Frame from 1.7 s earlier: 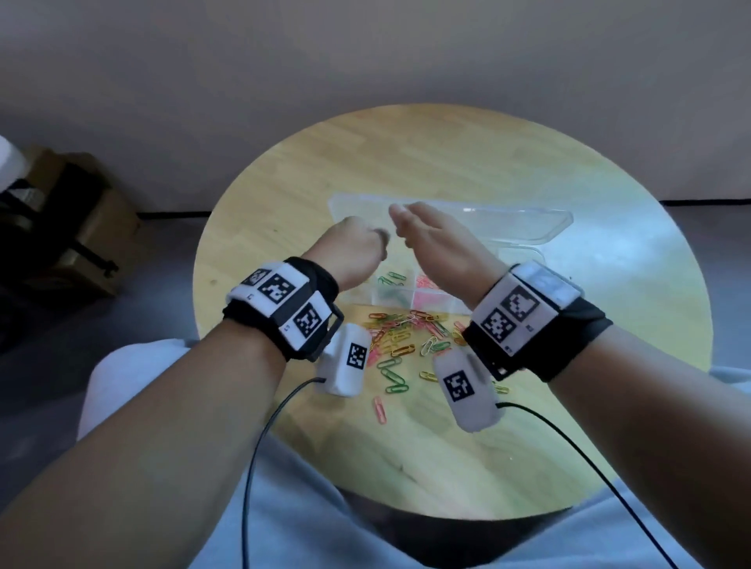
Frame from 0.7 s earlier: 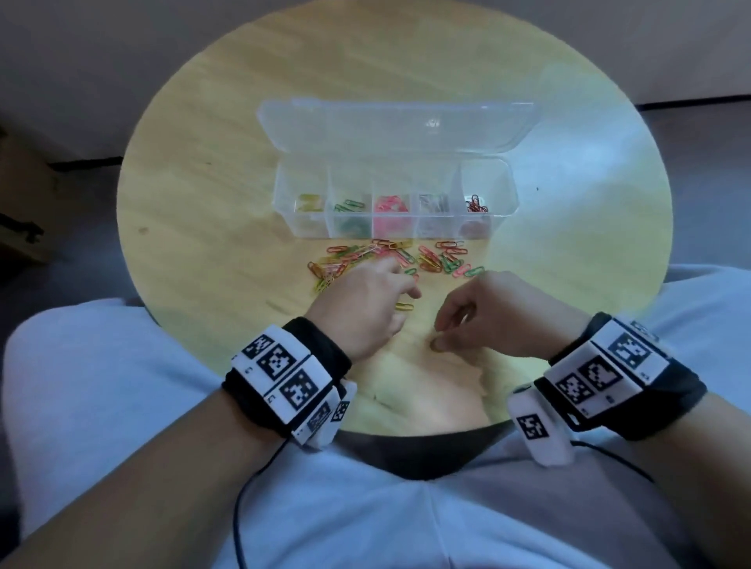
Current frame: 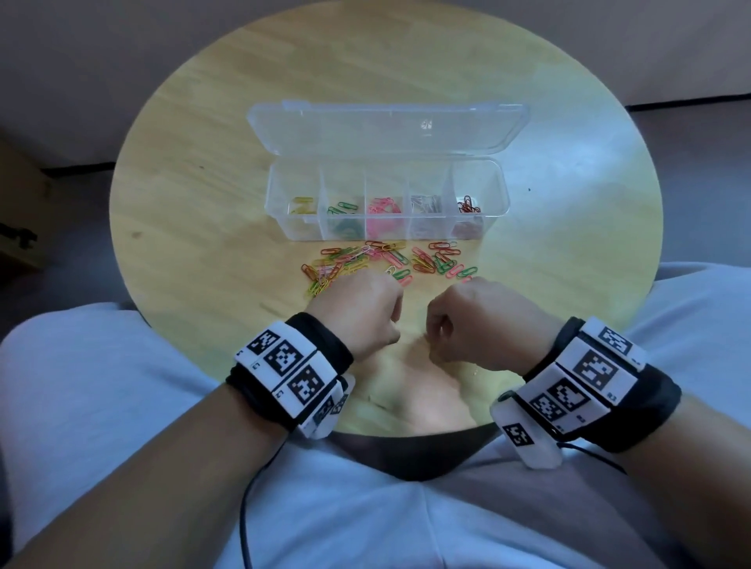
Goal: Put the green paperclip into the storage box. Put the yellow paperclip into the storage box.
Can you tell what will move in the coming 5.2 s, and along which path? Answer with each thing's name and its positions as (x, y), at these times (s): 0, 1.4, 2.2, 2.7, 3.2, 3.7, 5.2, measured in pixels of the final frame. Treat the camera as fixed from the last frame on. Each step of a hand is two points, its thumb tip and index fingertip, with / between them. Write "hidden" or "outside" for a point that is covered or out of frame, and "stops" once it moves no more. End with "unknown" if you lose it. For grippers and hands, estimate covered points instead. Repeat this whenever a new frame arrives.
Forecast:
left hand: (392, 322)/(398, 320) (355, 271)/(355, 282) (295, 179)/(289, 176) (246, 183)/(246, 197) (316, 136)/(306, 150) (347, 237)/(350, 240) (331, 265)/(346, 279)
right hand: (431, 349)/(429, 340) (459, 316)/(470, 314) (355, 192)/(365, 188) (253, 139)/(269, 160) (362, 153)/(350, 155) (415, 273)/(416, 274) (432, 317)/(424, 304)

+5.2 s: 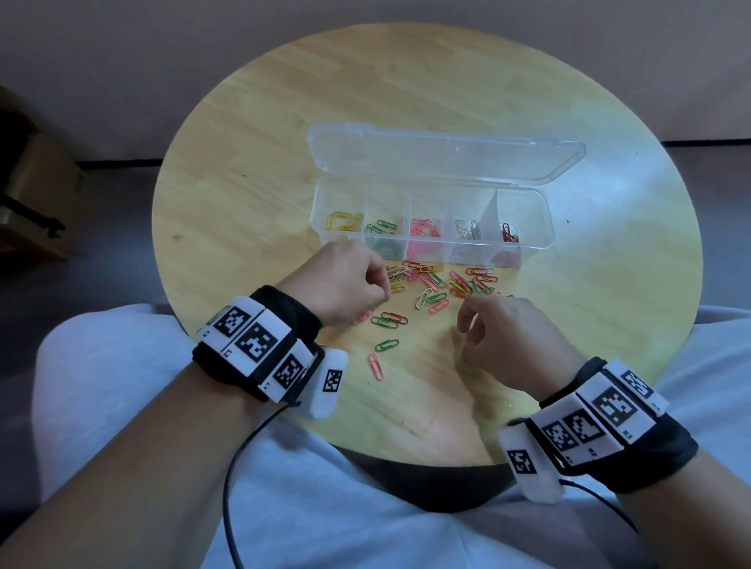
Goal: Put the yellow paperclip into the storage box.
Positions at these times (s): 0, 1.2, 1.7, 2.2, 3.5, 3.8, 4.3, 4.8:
left hand: (375, 285)/(388, 300) (404, 288)/(391, 310) (385, 276)/(383, 299) (391, 324)/(384, 317) (384, 265)/(362, 286) (391, 246)/(367, 277) (362, 223)/(364, 250) (391, 178)/(387, 197)
right hand: (470, 344)/(463, 331) (484, 339)/(492, 346) (473, 308)/(471, 326) (435, 294)/(444, 296) (479, 270)/(497, 278) (424, 228)/(433, 234) (351, 161)/(356, 182) (476, 199)/(459, 198)

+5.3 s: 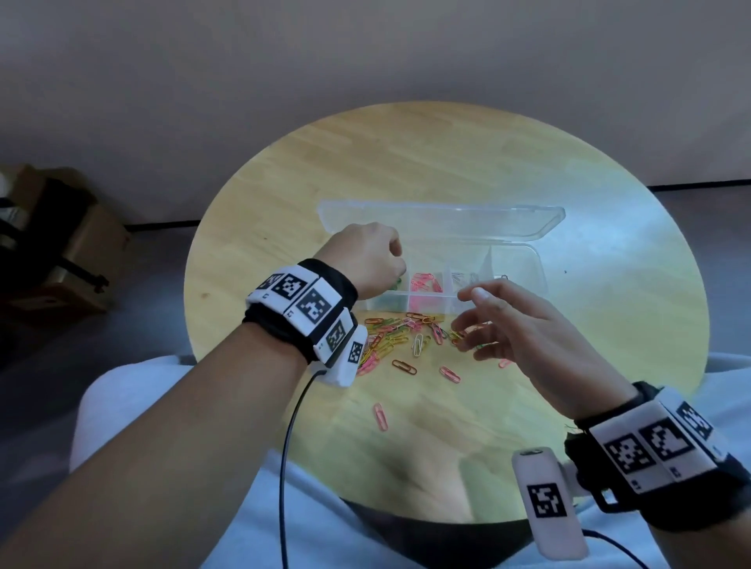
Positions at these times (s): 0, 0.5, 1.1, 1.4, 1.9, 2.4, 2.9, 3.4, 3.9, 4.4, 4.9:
left hand: (397, 257)/(399, 252) (397, 369)/(406, 364) (397, 386)/(412, 376) (393, 388)/(406, 395) (410, 386)/(399, 377) (380, 416)/(378, 408) (387, 406)/(388, 400) (388, 393)/(393, 397) (375, 336)/(359, 337) (385, 333)/(375, 336) (366, 308)/(346, 320)
right hand: (473, 293)/(457, 303) (492, 341)/(483, 349) (474, 359)/(461, 349) (464, 352)/(456, 345) (446, 379)/(442, 367) (440, 386)/(456, 389) (447, 359)/(437, 361) (434, 326)/(436, 328) (441, 336)/(447, 343) (450, 340)/(462, 349) (477, 321)/(491, 329)

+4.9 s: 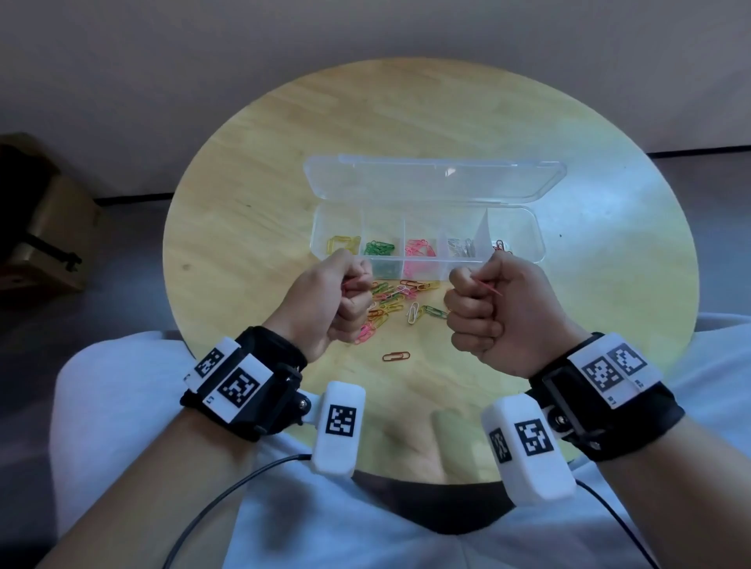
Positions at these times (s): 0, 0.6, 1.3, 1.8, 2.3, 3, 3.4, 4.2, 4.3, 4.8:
left hand: (361, 272)/(341, 284) (384, 275)/(389, 298) (441, 201)/(438, 222) (435, 205)/(453, 211) (371, 332)/(373, 325) (368, 337)/(369, 327) (367, 327)/(370, 332) (345, 308)/(340, 331) (365, 313)/(361, 330) (387, 346)/(382, 340)
right hand: (477, 282)/(491, 290) (447, 188)/(435, 219) (490, 164)/(466, 187) (514, 239)/(493, 255) (440, 338)/(434, 330) (442, 336)/(432, 313) (398, 338)/(393, 325) (381, 350)/(392, 345) (387, 354)/(401, 349) (519, 305)/(503, 279)

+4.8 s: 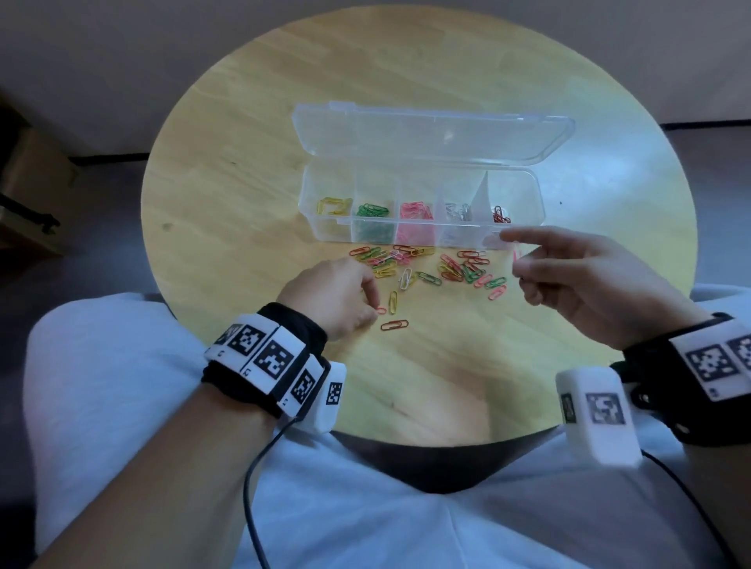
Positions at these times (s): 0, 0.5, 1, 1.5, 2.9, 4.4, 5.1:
left hand: (379, 312)/(374, 306) (377, 316)/(369, 319) (385, 317)/(363, 324) (373, 275)/(376, 286) (433, 177)/(457, 182) (401, 333)/(400, 336) (402, 337)/(395, 333)
right hand: (515, 271)/(501, 244) (520, 279)/(508, 281) (477, 305)/(490, 305) (472, 302)/(491, 308) (542, 217)/(523, 217) (459, 308)/(443, 291) (462, 302)/(467, 304)

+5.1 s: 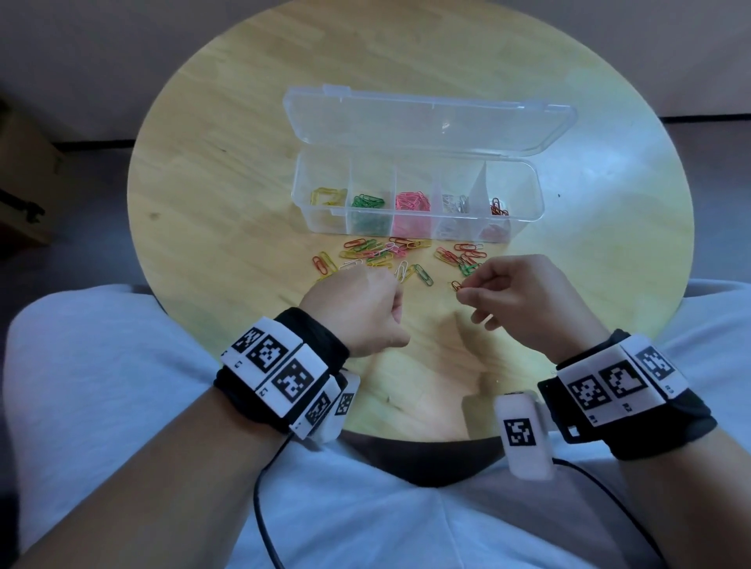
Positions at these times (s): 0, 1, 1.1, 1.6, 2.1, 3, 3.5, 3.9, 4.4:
left hand: (400, 331)/(393, 326) (363, 252)/(376, 251) (366, 258)/(379, 243) (357, 273)/(356, 263) (365, 283)/(358, 285) (405, 224)/(422, 258) (488, 190)/(467, 223) (529, 168)/(513, 189) (539, 181)/(529, 193)
right hand: (460, 295)/(466, 297) (449, 256)/(444, 257) (444, 269)/(444, 266) (442, 268)/(447, 280) (461, 253)/(465, 262) (510, 197)/(506, 222) (537, 102)/(522, 129) (606, 153)/(587, 148) (588, 170)/(567, 168)

